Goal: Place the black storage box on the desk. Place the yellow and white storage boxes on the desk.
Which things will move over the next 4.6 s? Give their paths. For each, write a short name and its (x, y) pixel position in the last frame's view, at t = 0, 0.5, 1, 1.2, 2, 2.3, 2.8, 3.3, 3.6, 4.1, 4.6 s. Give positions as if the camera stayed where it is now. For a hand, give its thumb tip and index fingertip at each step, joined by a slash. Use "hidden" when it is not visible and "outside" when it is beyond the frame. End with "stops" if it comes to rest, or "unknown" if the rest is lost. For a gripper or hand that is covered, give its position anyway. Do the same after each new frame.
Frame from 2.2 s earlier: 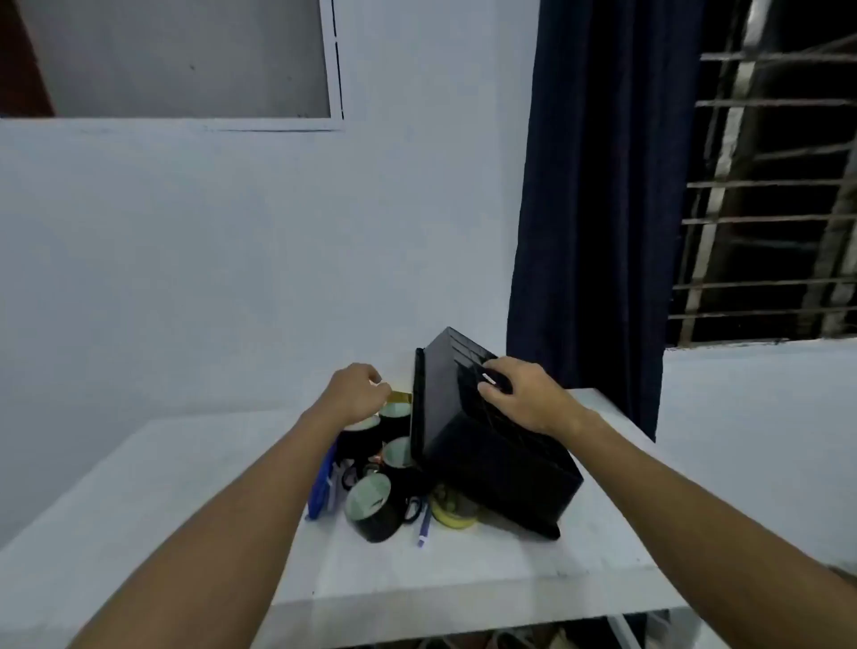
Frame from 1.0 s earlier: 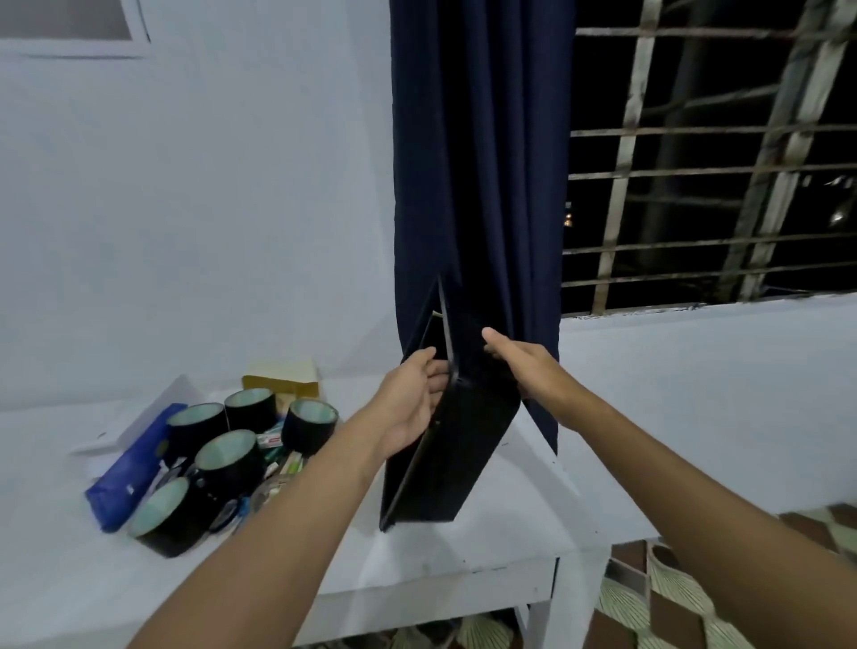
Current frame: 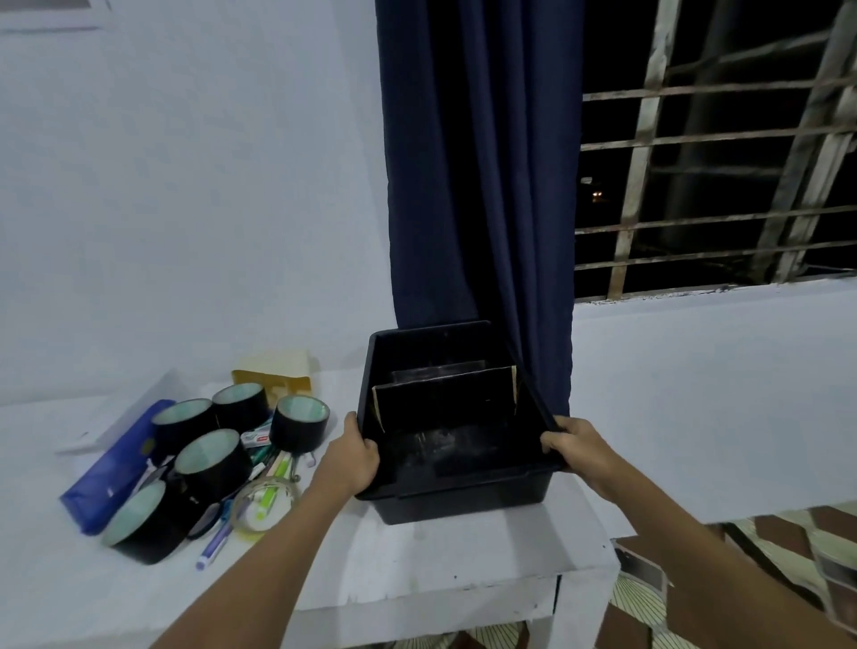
black storage box: (453, 422) (439, 405) (441, 404) (446, 388) stops
yellow storage box: (273, 375) (273, 375) (273, 375) (273, 375) (285, 372) (290, 353) (304, 339) (303, 345) (303, 344) (287, 336) (287, 336)
left hand: (365, 439)/(356, 420) (364, 415)/(362, 403) (368, 403)/(360, 404) (335, 379)/(326, 367) (271, 377)/(282, 350) (274, 343)/(287, 347) (283, 344)/(288, 345) (286, 353)/(290, 355) (287, 351)/(292, 353) (208, 332)/(209, 335) (55, 453)/(85, 421)
right hand: (547, 450)/(539, 446) (522, 411)/(520, 400) (520, 406)/(519, 380) (449, 383)/(448, 357) (301, 376)/(311, 381) (314, 328)/(316, 341) (325, 332)/(338, 329) (332, 346)/(324, 330) (331, 345)/(335, 323) (242, 341)/(236, 336) (107, 425)/(120, 398)

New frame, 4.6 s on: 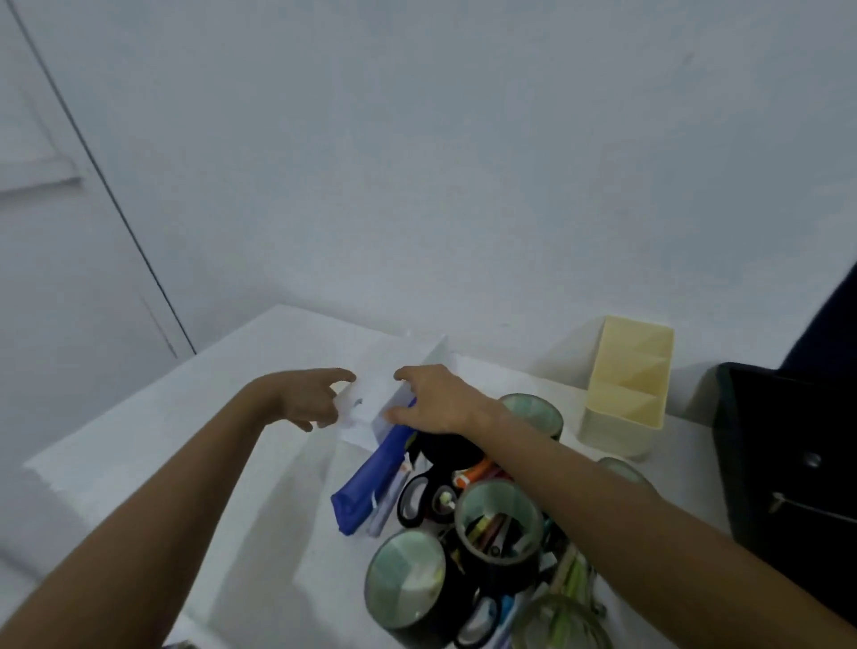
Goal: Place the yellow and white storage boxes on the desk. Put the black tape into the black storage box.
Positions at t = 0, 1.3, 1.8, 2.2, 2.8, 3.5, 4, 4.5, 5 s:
white storage box: (388, 385) (530, 325) (526, 327) (526, 320) stops
black tape roll: (449, 448) (449, 448) (449, 448) (449, 448) (449, 448) (494, 391) (805, 366) outside (842, 448)
black tape roll: (532, 419) (532, 419) (532, 419) (532, 419) (521, 440) (552, 399) outside outside outside
left hand: (331, 423)/(358, 384) (513, 275)/(516, 288) (525, 270)/(507, 262) (475, 324)/(479, 322) (417, 399)/(424, 392) (466, 386)/(467, 394) (780, 356)/(791, 360) (851, 450)/(856, 452) (822, 466)/(833, 469)
right hand: (384, 415)/(396, 373) (551, 295)/(552, 286) (543, 289)/(557, 285) (530, 325)/(542, 312) (498, 413)/(511, 409) (571, 408)/(572, 409) outside outside outside

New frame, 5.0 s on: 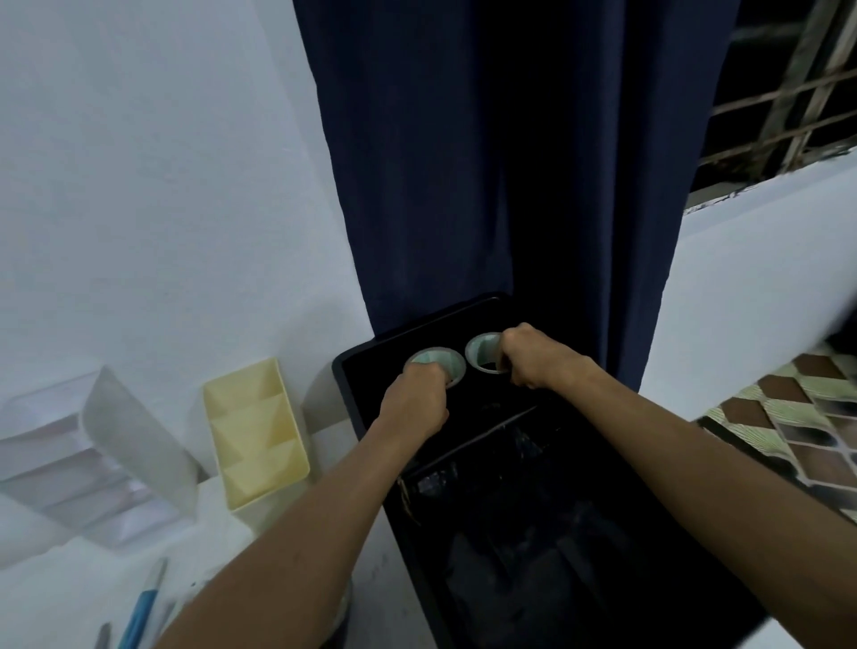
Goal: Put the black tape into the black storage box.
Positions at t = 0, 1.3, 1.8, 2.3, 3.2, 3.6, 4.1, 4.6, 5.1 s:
black tape roll: hidden (301, 633) (289, 607) (378, 398) (476, 389) (482, 399) (478, 402) (491, 403) (491, 403)
black tape roll: outside outside outside (279, 434) (421, 401) (429, 419) (430, 426) (425, 434) (425, 434)
left hand: (430, 401)/(438, 395) outside outside (255, 468)/(222, 502) (419, 432)/(408, 420) (406, 449)/(396, 454) (400, 442)/(419, 444) (368, 414)/(371, 399) outside
right hand: (520, 371)/(502, 362) outside outside/(281, 616) (410, 437)/(386, 419) (514, 400)/(507, 409) (501, 403)/(505, 410) (499, 406)/(488, 407) (441, 396)/(439, 402) outside

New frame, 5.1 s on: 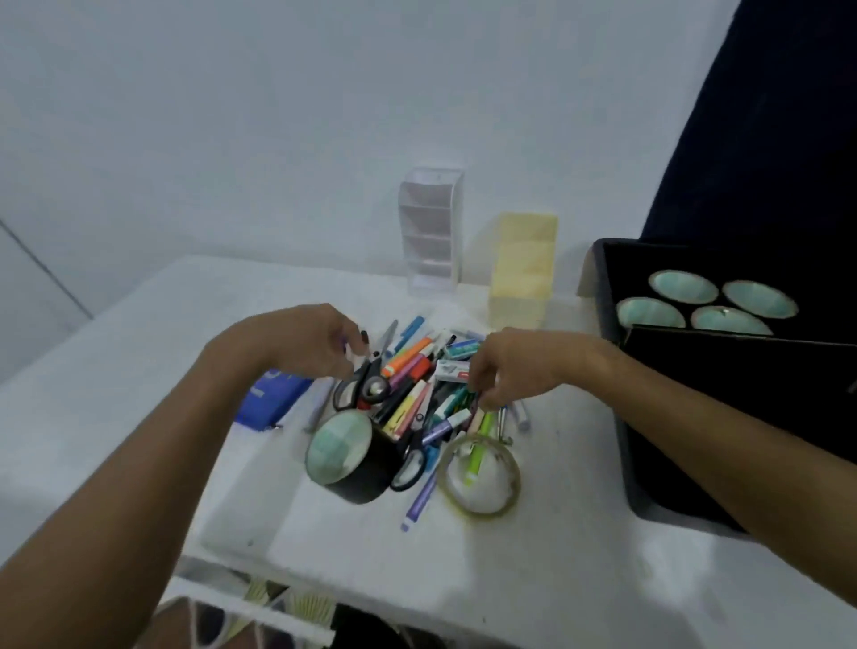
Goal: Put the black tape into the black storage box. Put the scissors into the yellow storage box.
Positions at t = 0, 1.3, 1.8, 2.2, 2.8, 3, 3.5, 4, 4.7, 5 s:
black tape roll: (354, 455) (703, 256) (712, 282) (708, 285) (716, 284) stops
clear yellowish tape roll: (478, 475) (818, 396) (801, 426) (803, 430) (790, 423) (800, 438) (774, 423) stops
large black scissors: (364, 380) (364, 380) (364, 380) (364, 380) (364, 380) (364, 380) (364, 380) (363, 379) (373, 348) (367, 292)
small black scissors: (410, 463) (410, 463) (410, 463) (410, 463) (410, 463) (410, 463) (410, 463) (405, 455) (401, 445) (414, 342)
left hand: (352, 370)/(363, 358) (684, 242)/(687, 248) (701, 268)/(699, 277) (729, 250)/(684, 253) (713, 298)/(705, 263) (707, 299)/(708, 263) (501, 291)/(502, 287) (338, 414)/(380, 363) (373, 366)/(391, 337) (352, 285)/(368, 286)
right hand: (476, 404)/(471, 393) outside outside (830, 405)/(844, 411) (776, 452)/(782, 441) (755, 417)/(775, 416) (534, 312)/(530, 307) (426, 441)/(406, 413) (406, 464)/(377, 429) (409, 366)/(395, 316)

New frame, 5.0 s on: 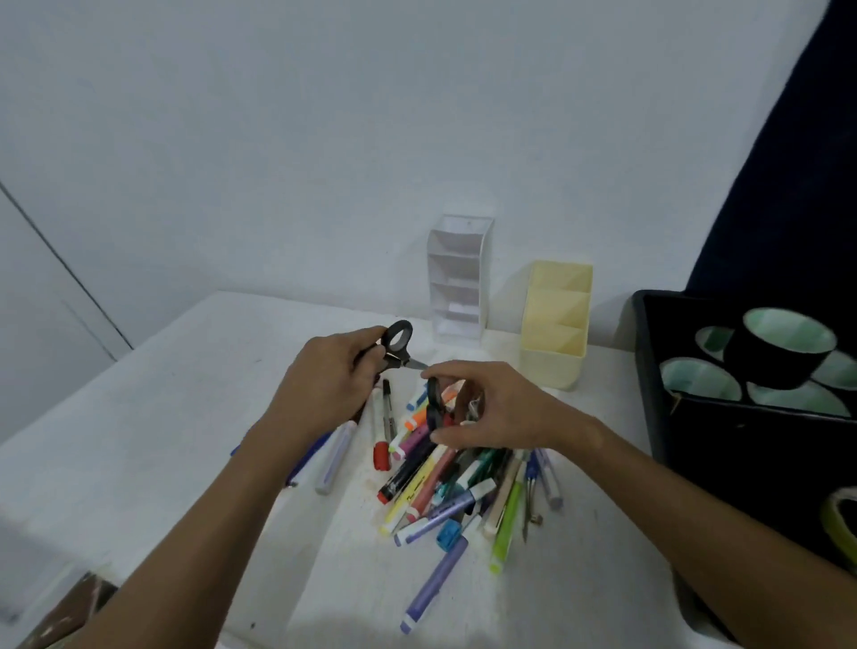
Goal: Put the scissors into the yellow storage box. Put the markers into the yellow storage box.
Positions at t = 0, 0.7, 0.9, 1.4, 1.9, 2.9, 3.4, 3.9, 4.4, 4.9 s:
large black scissors: (391, 351) (559, 208) (556, 235) (557, 254) (538, 259) (530, 261) stops
small black scissors: (439, 407) (611, 221) (592, 241) (583, 267) (568, 274) stops
white marker with black cap: (339, 452) (339, 452) (339, 452) (339, 452) (339, 452) (339, 452) (344, 435) (340, 393) (476, 226) (541, 268)
white marker with red cap: (379, 431) (379, 431) (379, 431) (379, 431) (379, 431) (379, 431) (379, 434) (382, 388) (556, 249) (567, 289)
left hand: (376, 343)/(393, 343) (543, 179)/(542, 201) (545, 204)/(549, 223) (552, 233)/(560, 238) (535, 238)/(537, 235) (326, 404)/(332, 408) (342, 460)/(326, 476) (341, 395)/(311, 419) (496, 272)/(486, 263) (546, 283)/(542, 295)
right hand: (433, 434)/(419, 376) (595, 208)/(617, 198) (574, 230)/(595, 230) (563, 265)/(574, 271) (565, 269)/(581, 243) (427, 393)/(416, 382) (363, 432)/(382, 415) (369, 382)/(393, 391) (544, 264)/(545, 255) (555, 293)/(556, 296)

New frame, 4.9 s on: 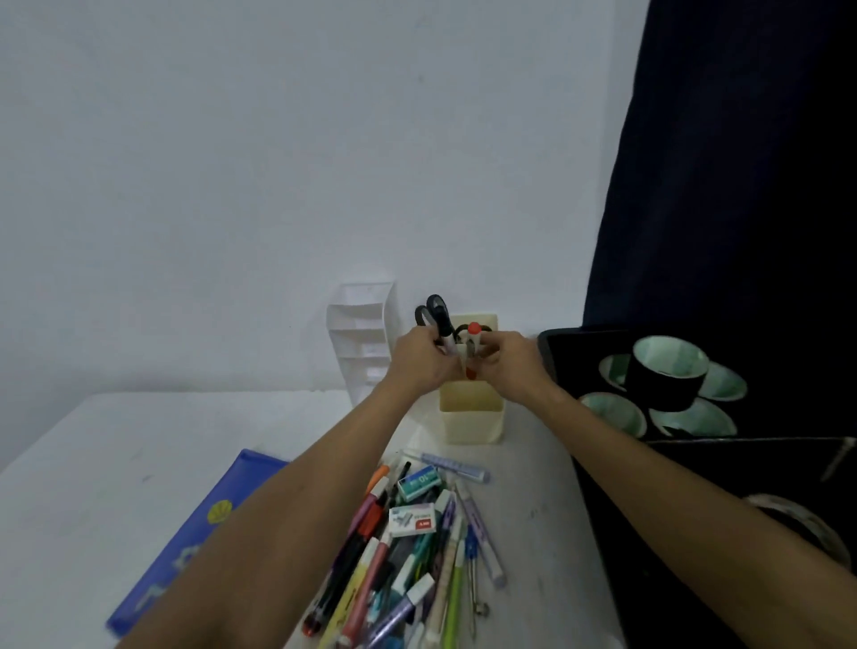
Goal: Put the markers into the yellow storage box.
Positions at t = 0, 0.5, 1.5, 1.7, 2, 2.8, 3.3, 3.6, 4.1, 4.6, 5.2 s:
white marker with black cap: (445, 332) (441, 357) (440, 369) (440, 369) (440, 369) (440, 369) (440, 369) (440, 369) (440, 369) (440, 369) hidden
white marker with red cap: (473, 351) (457, 365) (456, 367) (456, 367) (456, 367) (456, 367) (456, 367) (456, 367) hidden hidden hidden
black marker with red cap: (343, 567) (343, 567) (343, 567) (343, 567) (343, 567) (349, 555) (390, 486) (397, 472) (407, 440) (469, 343) (491, 345)
white marker with blue cap: hidden hidden hidden hidden hidden hidden hidden hidden (331, 537) (400, 383) (470, 351)
left hand: (453, 346)/(450, 360) (447, 376)/(442, 377) (411, 372)/(412, 348) (375, 396)/(375, 374) (330, 526)/(323, 521) (314, 579)/(312, 564) (319, 522)/(318, 519) (348, 532)/(342, 522) (351, 524)/(315, 538) (388, 378)/(375, 389) (469, 343)/(467, 333)
right hand: (462, 355)/(464, 358) (454, 372)/(458, 381) (444, 364)/(443, 331) (402, 390)/(397, 359) (373, 515)/(364, 497) (372, 532)/(364, 522) (404, 471)/(390, 458) (405, 455)/(395, 440) (408, 426)/(399, 399) (477, 327)/(476, 301) (493, 342)/(486, 318)

